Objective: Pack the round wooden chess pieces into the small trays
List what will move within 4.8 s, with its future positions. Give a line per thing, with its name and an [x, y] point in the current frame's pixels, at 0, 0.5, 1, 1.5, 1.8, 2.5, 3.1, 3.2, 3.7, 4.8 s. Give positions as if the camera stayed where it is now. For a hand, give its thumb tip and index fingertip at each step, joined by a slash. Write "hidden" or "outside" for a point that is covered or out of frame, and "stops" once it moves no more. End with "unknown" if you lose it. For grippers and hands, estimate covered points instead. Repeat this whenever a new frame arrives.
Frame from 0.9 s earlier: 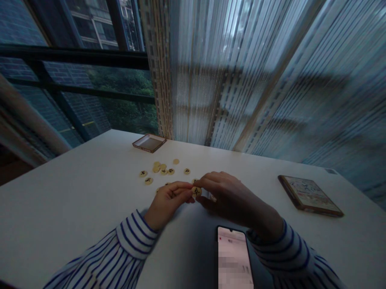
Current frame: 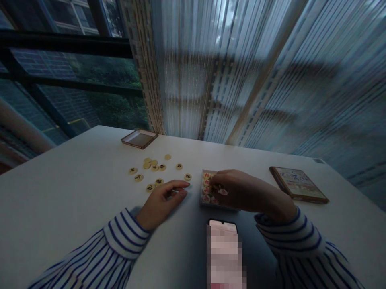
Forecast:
left hand: [186, 192]/[189, 186] [187, 193]/[190, 188] [187, 195]/[191, 189] [188, 195]/[191, 189] [188, 195]/[191, 190] [187, 196]/[190, 191] [186, 195]/[188, 191] [185, 194]/[188, 190] [186, 197]/[185, 199] [153, 165]/[155, 163]
right hand: [214, 195]/[216, 197] [218, 199]/[218, 198] [216, 199]/[218, 200] [218, 200]/[218, 200] [218, 200]/[218, 200] [219, 200]/[218, 202] [220, 183]/[219, 185] [218, 182]/[218, 184] [213, 179]/[215, 183] [187, 162]/[185, 159]

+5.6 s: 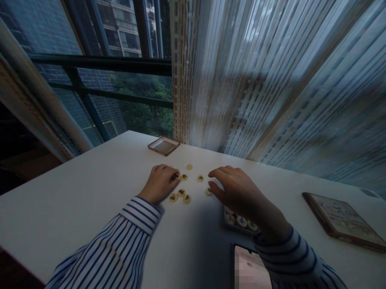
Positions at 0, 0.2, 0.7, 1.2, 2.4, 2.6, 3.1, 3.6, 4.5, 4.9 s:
round wooden chess piece with black character: [178, 176] [178, 176] [178, 175] [188, 176] [202, 188] [202, 187] [206, 192] [215, 201] [227, 199] [235, 209]
left hand: [180, 180]/[181, 174] [180, 179]/[180, 175] [179, 177]/[182, 171] [190, 182]/[187, 169] [201, 194]/[200, 180] [201, 194]/[200, 181] [207, 199]/[205, 188] [216, 208]/[215, 197] [215, 202]/[214, 197] [214, 204]/[213, 199]
right hand: [212, 183]/[209, 179] [211, 184]/[208, 180] [211, 185]/[207, 180] [212, 184]/[207, 180] [204, 193]/[202, 186] [205, 193]/[202, 186] [209, 199]/[206, 191] [218, 211]/[216, 202] [232, 206]/[228, 200] [238, 218]/[238, 216]

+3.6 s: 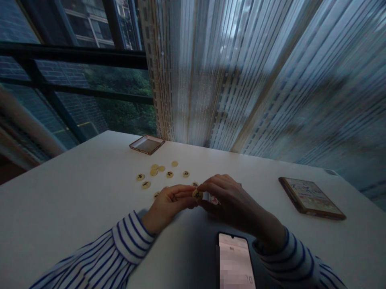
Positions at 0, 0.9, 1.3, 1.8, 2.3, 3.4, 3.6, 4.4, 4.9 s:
round wooden chess piece with black character: [197, 194] [209, 191] [218, 199] [215, 204] [215, 205] [216, 208] [216, 208] [216, 208] hidden
left hand: [197, 201]/[197, 190] [197, 195]/[197, 191] [197, 197]/[197, 192] [197, 199]/[198, 195] [197, 200]/[198, 195] [192, 193]/[190, 195] [194, 200]/[191, 205] [149, 159]/[151, 157] [139, 160]/[142, 158]
right hand: [199, 203]/[198, 195] [213, 197]/[209, 191] [220, 208]/[221, 205] [217, 209]/[218, 211] [218, 209]/[219, 212] [225, 188]/[225, 191] [222, 184]/[221, 188] [199, 179]/[195, 176] [180, 166]/[173, 160]

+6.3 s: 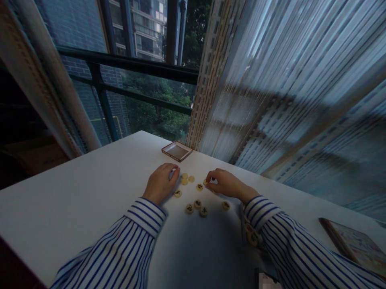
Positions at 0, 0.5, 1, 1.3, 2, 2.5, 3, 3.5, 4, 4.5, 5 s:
round wooden chess piece with black character: [185, 181] [185, 181] [185, 181] [184, 181] [187, 182] [192, 184] [193, 185] [192, 185] [192, 180] [193, 179] [197, 178]
left hand: [179, 169]/[179, 170] [178, 169]/[179, 170] [172, 168]/[174, 167] [171, 169]/[173, 167] [170, 169]/[173, 167] [171, 169]/[172, 167] [171, 170]/[173, 167] [174, 170]/[177, 167] [190, 175]/[189, 173] [191, 178]/[190, 175] [194, 179]/[194, 177]
right hand: [207, 185]/[207, 183] [208, 187]/[207, 186] [195, 186]/[189, 183] [187, 186]/[183, 183] [189, 187]/[183, 180] [192, 190]/[190, 186] [190, 191]/[186, 184] [187, 193]/[189, 183] [186, 185]/[189, 178] [189, 186]/[188, 177] [191, 184]/[194, 178]

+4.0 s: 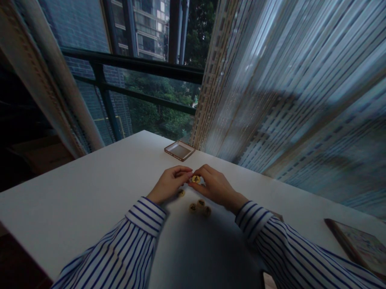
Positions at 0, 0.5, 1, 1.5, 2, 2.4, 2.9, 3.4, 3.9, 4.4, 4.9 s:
round wooden chess piece with black character: [196, 179] [197, 178] [201, 178] [206, 181] [213, 190] [225, 200] [254, 207] [268, 209] [265, 216] stops
left hand: [194, 174]/[193, 173] [195, 178]/[194, 175] [198, 178]/[198, 177] [205, 183]/[204, 180] [211, 190]/[209, 187] [222, 201]/[220, 191] [249, 207]/[243, 199] [261, 209]/[253, 202] [259, 213]/[252, 207] [257, 213]/[249, 207] [256, 212]/[250, 209]
right hand: [190, 184]/[193, 177] [193, 185]/[192, 176] [195, 184]/[198, 177] [205, 180]/[204, 180] [212, 197]/[207, 186] [225, 208]/[221, 197] [252, 215]/[246, 203] [264, 215]/[259, 205] [262, 225]/[256, 210] [259, 223]/[251, 208] [263, 220]/[255, 208]

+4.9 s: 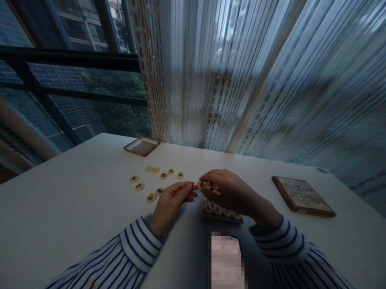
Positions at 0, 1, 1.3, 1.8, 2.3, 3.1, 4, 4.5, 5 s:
round wooden chess piece with black character: [201, 185] [210, 195] [209, 197] stops
left hand: [195, 185]/[196, 185] [192, 186]/[195, 187] [193, 186]/[196, 187] [192, 187]/[196, 188] [193, 188]/[196, 188] [193, 188]/[196, 188] [206, 222]/[208, 197] [204, 215]/[209, 199] [202, 214]/[208, 198]
right hand: [204, 191]/[200, 183] [213, 199]/[214, 201] [213, 198]/[213, 201] [215, 198]/[211, 201] [215, 200]/[210, 202] [215, 198]/[211, 200] [231, 183]/[228, 181] [233, 184]/[234, 190] [234, 185]/[235, 191]

